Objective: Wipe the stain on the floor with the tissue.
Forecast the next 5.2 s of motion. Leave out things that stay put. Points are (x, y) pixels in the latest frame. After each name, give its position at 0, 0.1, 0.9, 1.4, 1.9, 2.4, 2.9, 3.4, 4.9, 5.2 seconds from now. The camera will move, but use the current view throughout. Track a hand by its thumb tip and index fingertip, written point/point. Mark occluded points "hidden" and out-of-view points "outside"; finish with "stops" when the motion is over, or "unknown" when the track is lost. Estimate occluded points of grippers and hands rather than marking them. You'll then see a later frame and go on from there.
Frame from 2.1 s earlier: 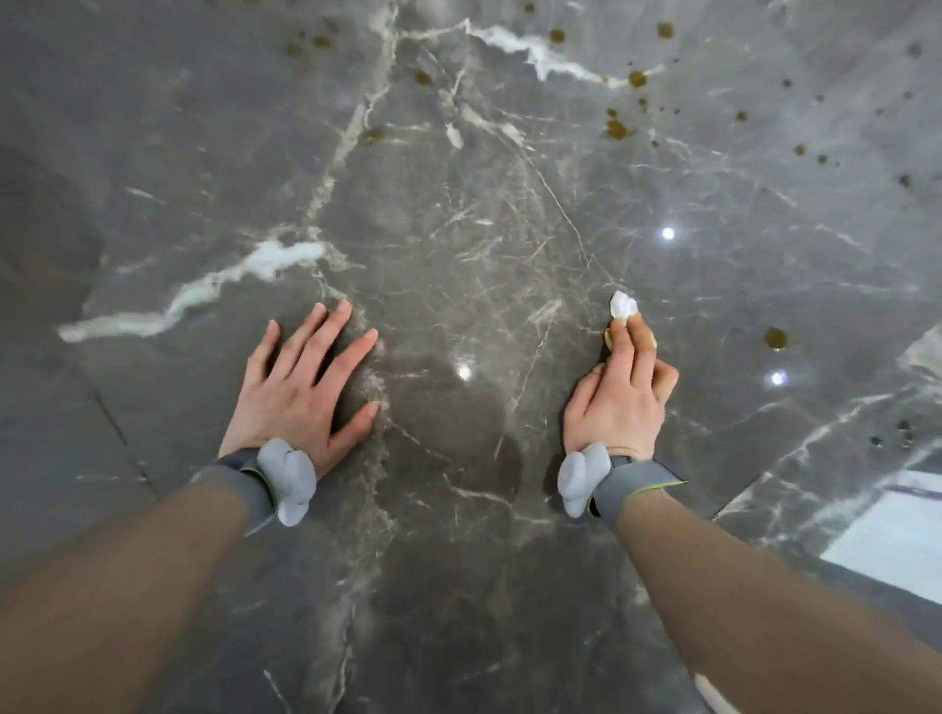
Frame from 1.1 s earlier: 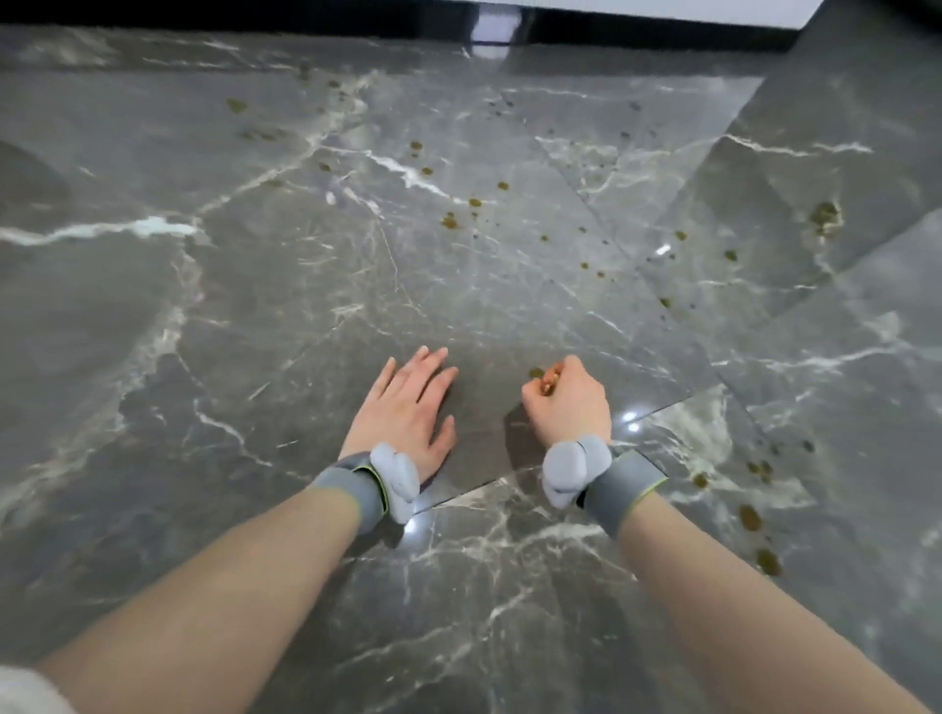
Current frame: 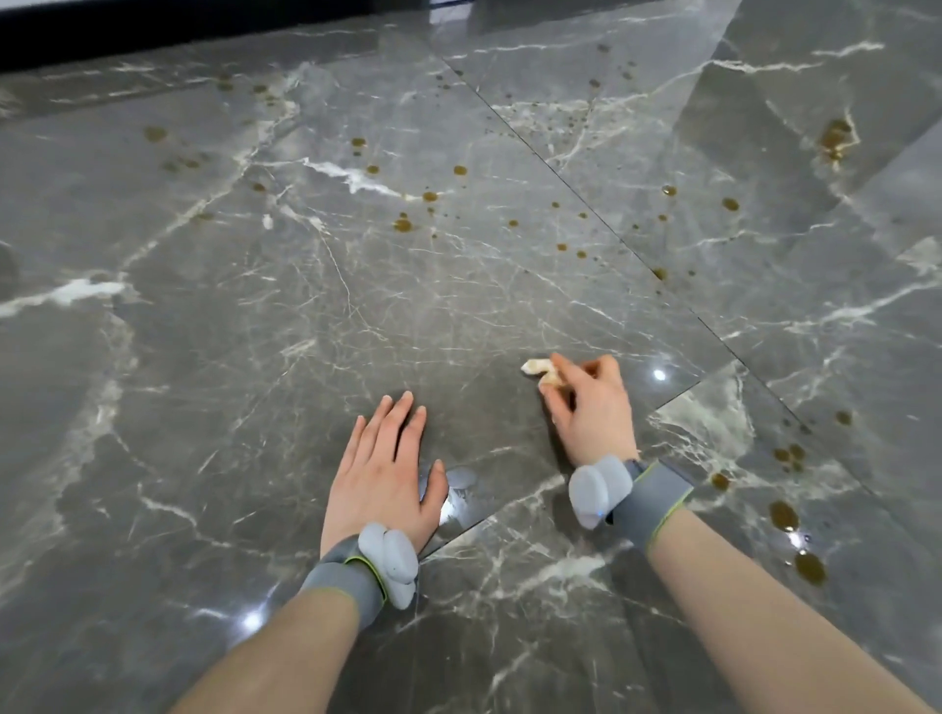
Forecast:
crumpled tissue: (543, 371) (520, 386) (693, 485) (652, 474) (418, 615) (410, 666) (482, 668) (647, 545) (884, 547) (684, 491)
left hand: (433, 460)/(413, 420) (432, 456)/(412, 416) (434, 455)/(412, 413) (435, 457)/(411, 413) (426, 452)/(411, 407) (422, 448)/(412, 406) (429, 450)/(413, 404) (439, 444)/(423, 397) (454, 466)/(448, 408) (503, 411)/(480, 375)
right hand: (544, 379)/(549, 348) (519, 395)/(532, 361) (705, 501)/(700, 474) (681, 517)/(658, 460) (473, 618)/(412, 579) (475, 635)/(421, 629) (509, 675)/(481, 646) (673, 544)/(651, 517) (888, 552)/(892, 531) (697, 502)/(687, 473)

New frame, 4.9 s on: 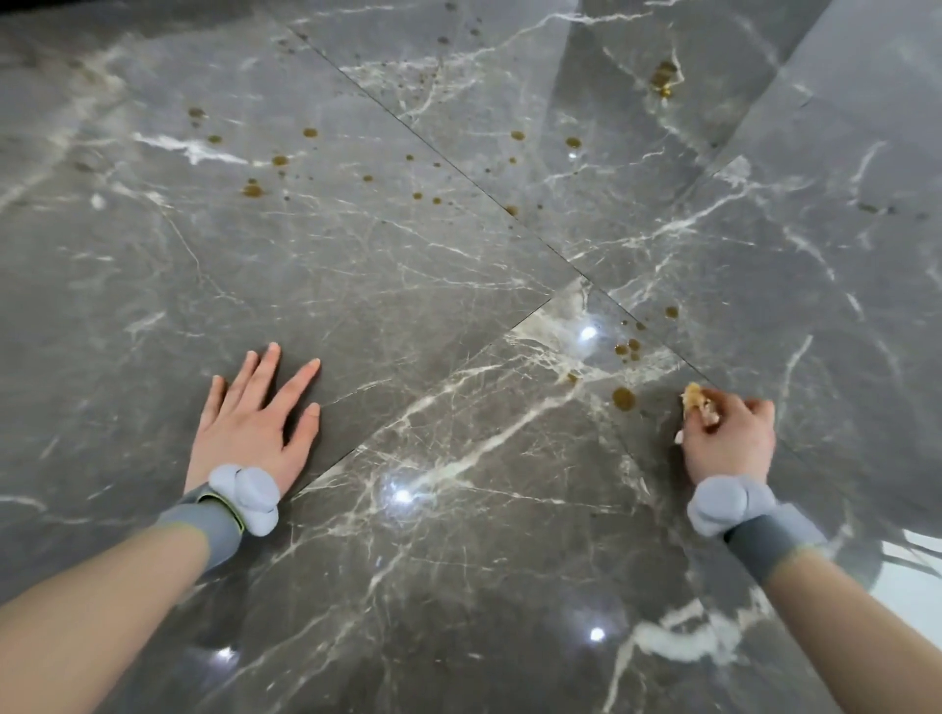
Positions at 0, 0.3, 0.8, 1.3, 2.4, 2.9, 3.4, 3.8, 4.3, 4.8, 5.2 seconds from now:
crumpled tissue: (698, 405) (534, 391) (660, 356) (691, 325) (703, 316) (587, 324) (457, 351) (662, 354) (659, 457) (608, 540) (663, 524)
left hand: (313, 402)/(310, 354) (352, 343)/(339, 320) (434, 328)/(428, 281) (436, 325)/(428, 282) (432, 326)/(425, 289) stops
right hand: (699, 407)/(704, 392) (545, 397)/(536, 375) (660, 359)/(660, 347) (697, 325)/(695, 318) (708, 326)/(702, 321) (595, 327)/(589, 315) (472, 351)/(456, 333) (665, 358)/(664, 344) (657, 458)/(656, 439) (612, 559)/(605, 530) (661, 531)/(661, 498)

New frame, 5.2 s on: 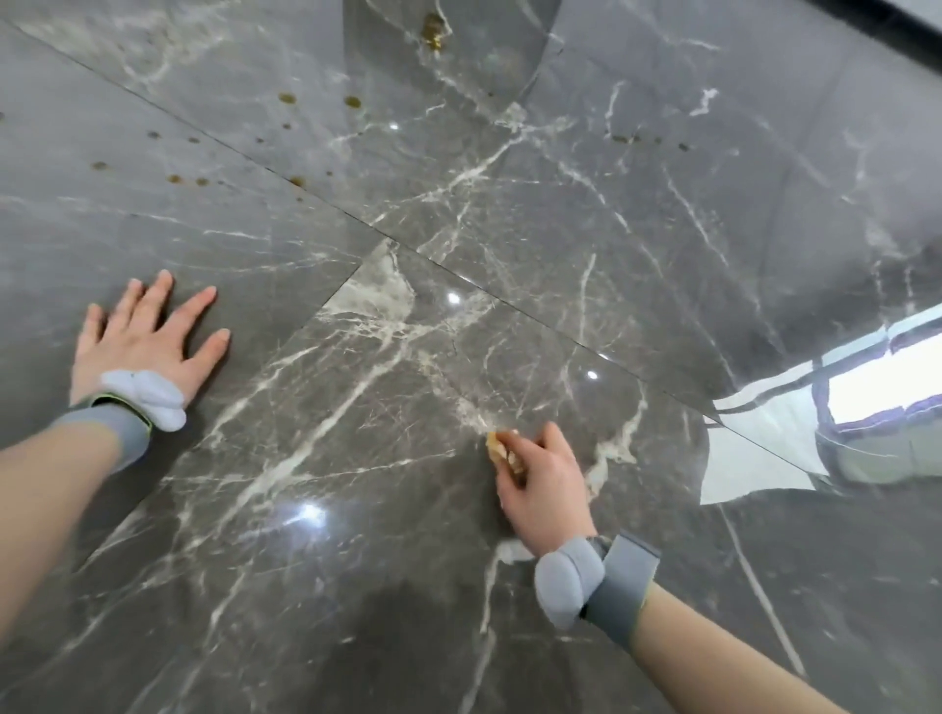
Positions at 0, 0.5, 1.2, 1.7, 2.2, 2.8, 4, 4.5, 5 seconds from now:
crumpled tissue: (502, 449) (557, 388) (453, 382) (178, 414) outside outside outside outside outside
left hand: (230, 329)/(207, 287) (224, 330)/(207, 282) (216, 312)/(203, 278) outside outside outside outside outside outside
right hand: (501, 456)/(496, 428) (548, 375)/(554, 372) (449, 369)/(451, 358) (182, 414)/(163, 387) outside outside outside outside outside

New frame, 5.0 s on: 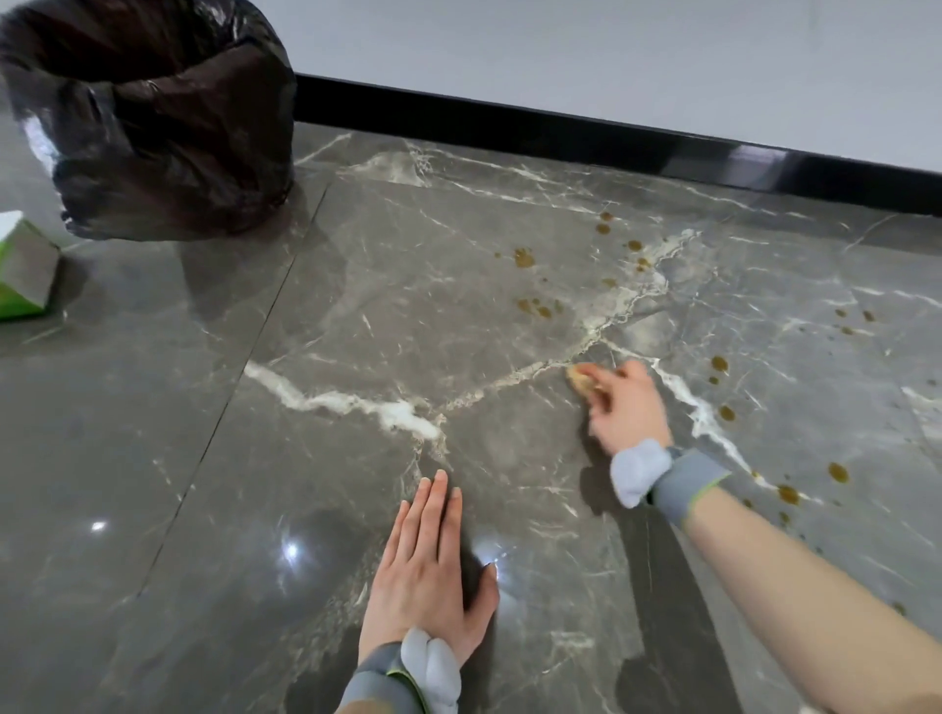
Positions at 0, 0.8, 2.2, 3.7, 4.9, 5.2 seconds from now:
crumpled tissue: (581, 381) (810, 483) (791, 587) (658, 413) (766, 396) (703, 426)
left hand: (491, 568)/(449, 497) (492, 568)/(443, 505) (666, 480)/(634, 440) stops
right hand: (595, 388)/(577, 367) (826, 510)/(807, 469) (815, 607)/(759, 581) (680, 424)/(659, 410) (767, 415)/(779, 419) (709, 443)/(709, 444)

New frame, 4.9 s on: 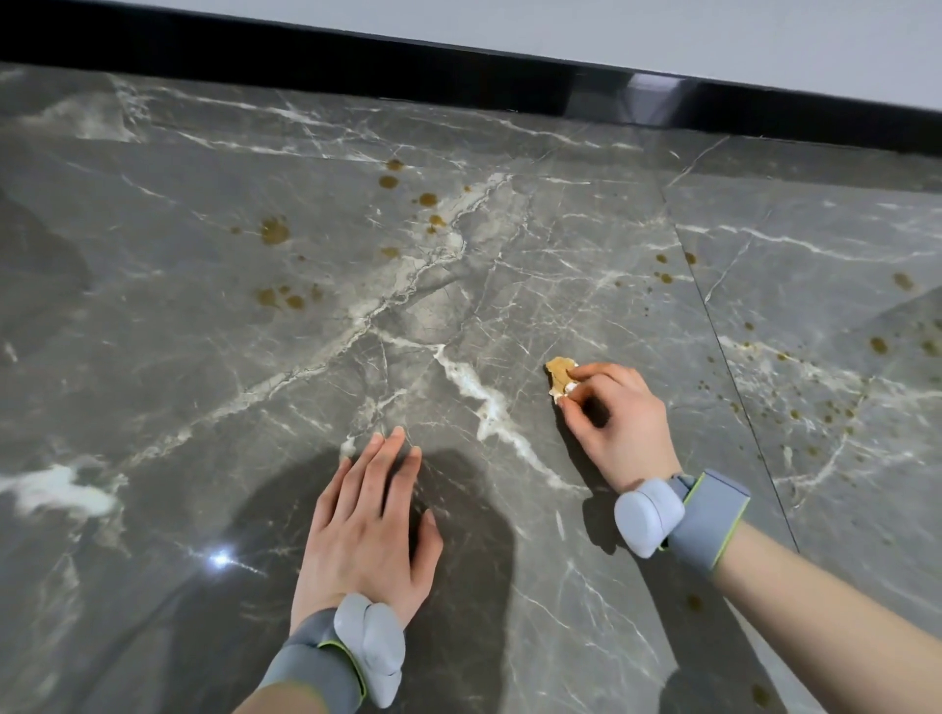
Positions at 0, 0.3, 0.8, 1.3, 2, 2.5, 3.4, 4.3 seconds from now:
crumpled tissue: (561, 377) (477, 431) (445, 417) (474, 401) (495, 446) (391, 401) (562, 422) (219, 393)
left hand: (425, 512)/(410, 459) (423, 513)/(409, 459) (422, 516)/(410, 462) (423, 514)/(409, 461) (424, 515)/(411, 461) (421, 518)/(408, 458) (422, 516)/(410, 462) (169, 380)/(114, 333)
right hand: (562, 399)/(575, 403) (480, 453)/(488, 451) (461, 424)/(443, 420) (490, 419)/(472, 397) (512, 462)/(493, 430) (410, 414)/(388, 401) (571, 426)/(548, 397) (241, 397)/(216, 386)

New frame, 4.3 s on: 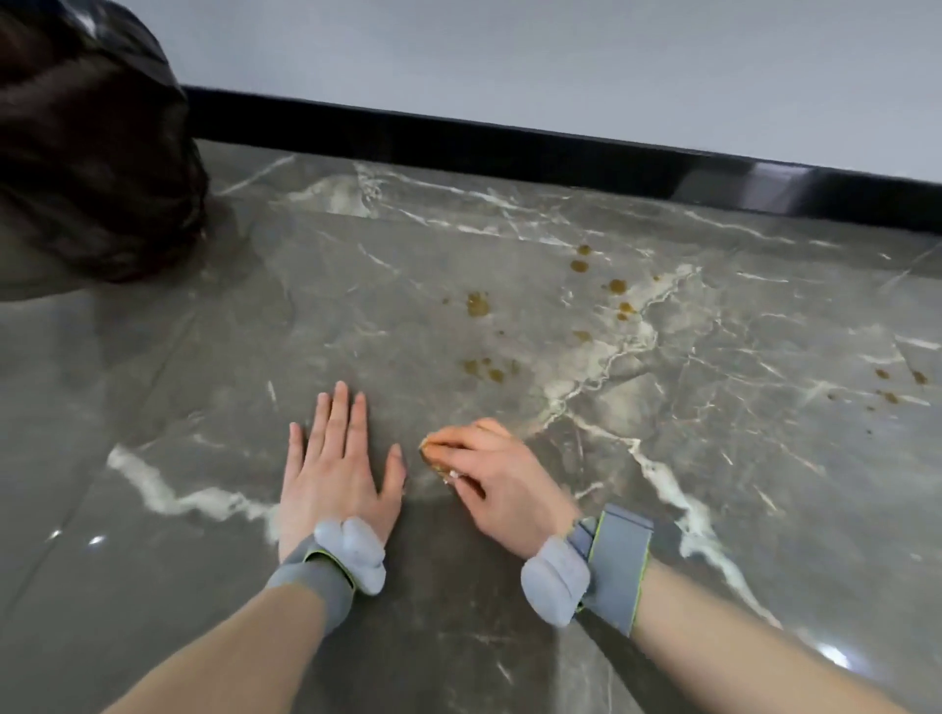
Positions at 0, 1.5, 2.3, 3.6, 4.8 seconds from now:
crumpled tissue: (437, 461) (387, 362) (491, 300) (630, 318) (595, 260)
right hand: (458, 469)/(433, 452) (403, 367)/(380, 352) (503, 314)/(495, 291) (629, 332)/(628, 315) (602, 272)/(590, 256)

